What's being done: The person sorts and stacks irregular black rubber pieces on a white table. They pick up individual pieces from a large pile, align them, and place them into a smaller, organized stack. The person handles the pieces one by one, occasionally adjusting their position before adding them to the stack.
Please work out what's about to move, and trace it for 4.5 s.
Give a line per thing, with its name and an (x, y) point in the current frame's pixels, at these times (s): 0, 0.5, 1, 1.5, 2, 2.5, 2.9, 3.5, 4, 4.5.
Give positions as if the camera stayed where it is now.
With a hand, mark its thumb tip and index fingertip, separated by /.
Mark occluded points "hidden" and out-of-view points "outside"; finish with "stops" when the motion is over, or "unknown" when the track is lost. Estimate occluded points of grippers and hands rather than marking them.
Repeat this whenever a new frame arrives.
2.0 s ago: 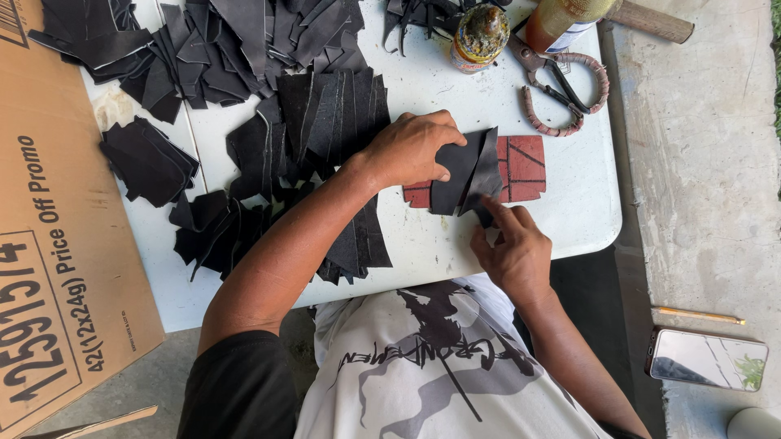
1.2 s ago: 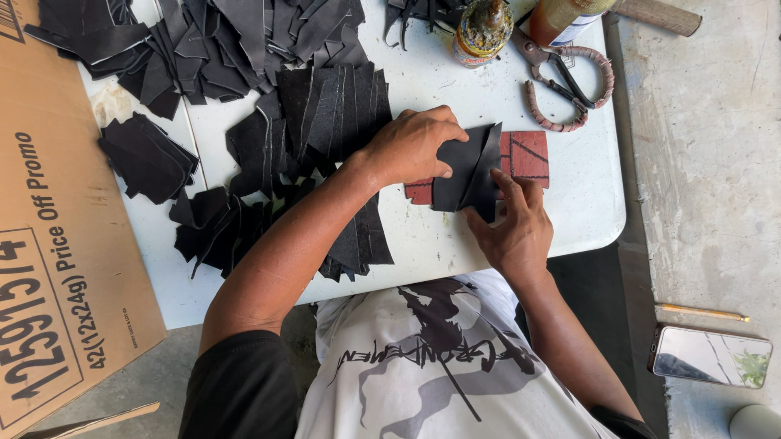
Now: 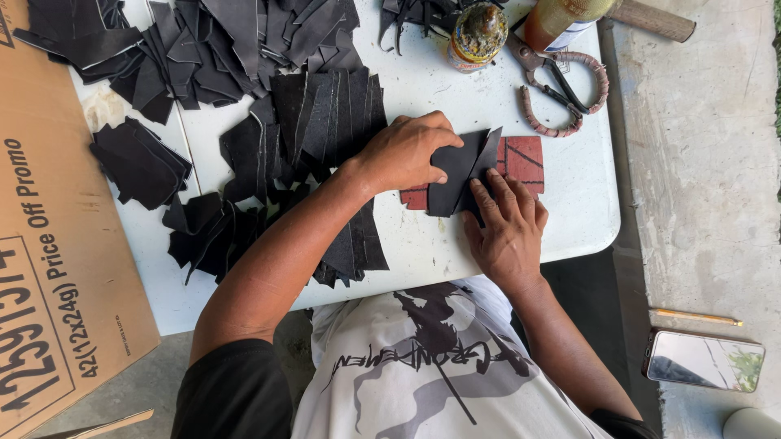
left hand: (442, 182)/(458, 144) (443, 181)/(459, 143) (443, 181)/(459, 142) (442, 182)/(458, 142) (442, 179)/(459, 142) (441, 181)/(457, 143) (442, 180)/(458, 144) (430, 187)/(439, 144) (425, 207)/(443, 147) (434, 143)/(433, 102)
right hand: (466, 216)/(475, 179) (502, 184)/(503, 151) (470, 202)/(478, 166) (473, 221)/(470, 191) (471, 207)/(470, 194) (480, 187)/(488, 157) (524, 164)/(537, 125) (497, 189)/(500, 158) (507, 214)/(499, 176) (538, 208)/(539, 173)

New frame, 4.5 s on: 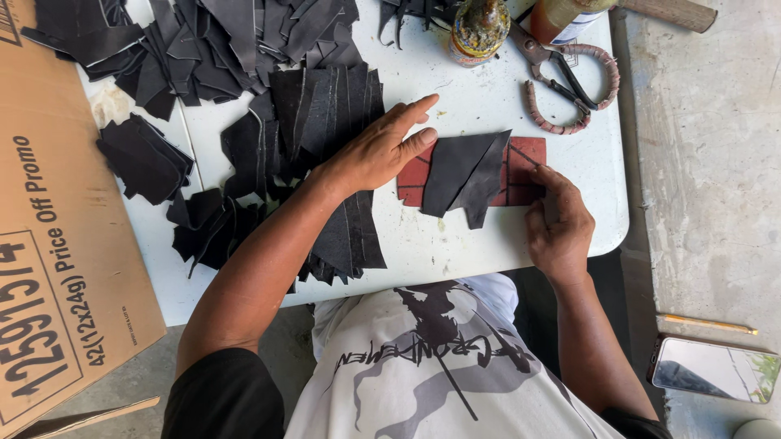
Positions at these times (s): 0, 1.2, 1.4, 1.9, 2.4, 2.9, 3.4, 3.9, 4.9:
wide black rubber piece: (454, 169) (450, 165) (454, 166) (454, 169) (448, 191) (446, 197) (441, 210) (447, 197) (453, 188)
narrow jagged black rubber piece: (483, 182) (481, 177) (482, 176) (486, 172) (483, 185) (482, 185) (480, 202) (480, 190) (478, 178)
left hand: (434, 139)/(435, 97) (439, 185)/(436, 128) (442, 183)/(442, 135) (457, 159)/(468, 136) (464, 167)/(476, 143) (461, 165)/(474, 142) (468, 172)/(474, 152) (472, 164)/(477, 152) (470, 162)/(476, 152)
right hand: (541, 205)/(543, 170) (480, 194)/(506, 163) (477, 188)/(507, 165) (494, 168)/(489, 147) (495, 171)/(487, 162) (491, 171)/(486, 169) (489, 173)/(498, 166) (496, 163)/(500, 154) (490, 158)/(496, 152)

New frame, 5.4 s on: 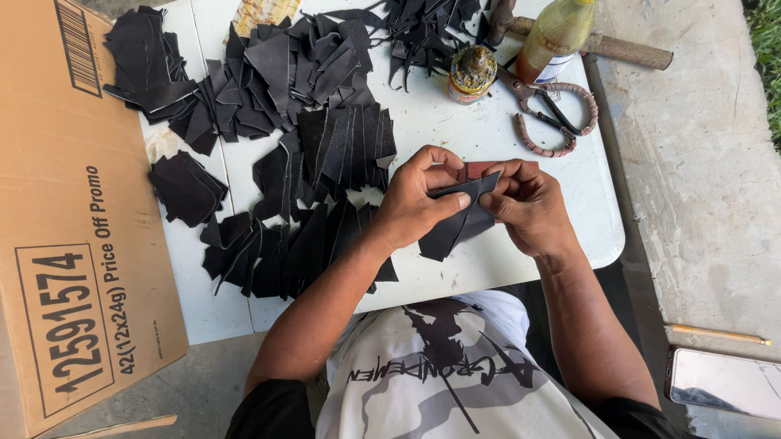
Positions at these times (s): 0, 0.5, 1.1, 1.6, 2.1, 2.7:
wide black rubber piece: (445, 223) (449, 226) (449, 194) (447, 189) (451, 190) (454, 198)
left hand: (464, 199)/(459, 170) (465, 190)/(459, 159) (464, 197)/(470, 181) (462, 189)/(459, 169) (466, 190)/(459, 173) (464, 206)/(465, 173)
right hand: (486, 200)/(489, 177) (479, 203)/(490, 176) (498, 202)/(488, 198) (486, 196)/(492, 204) (477, 197)/(486, 201) (485, 209)/(488, 213)

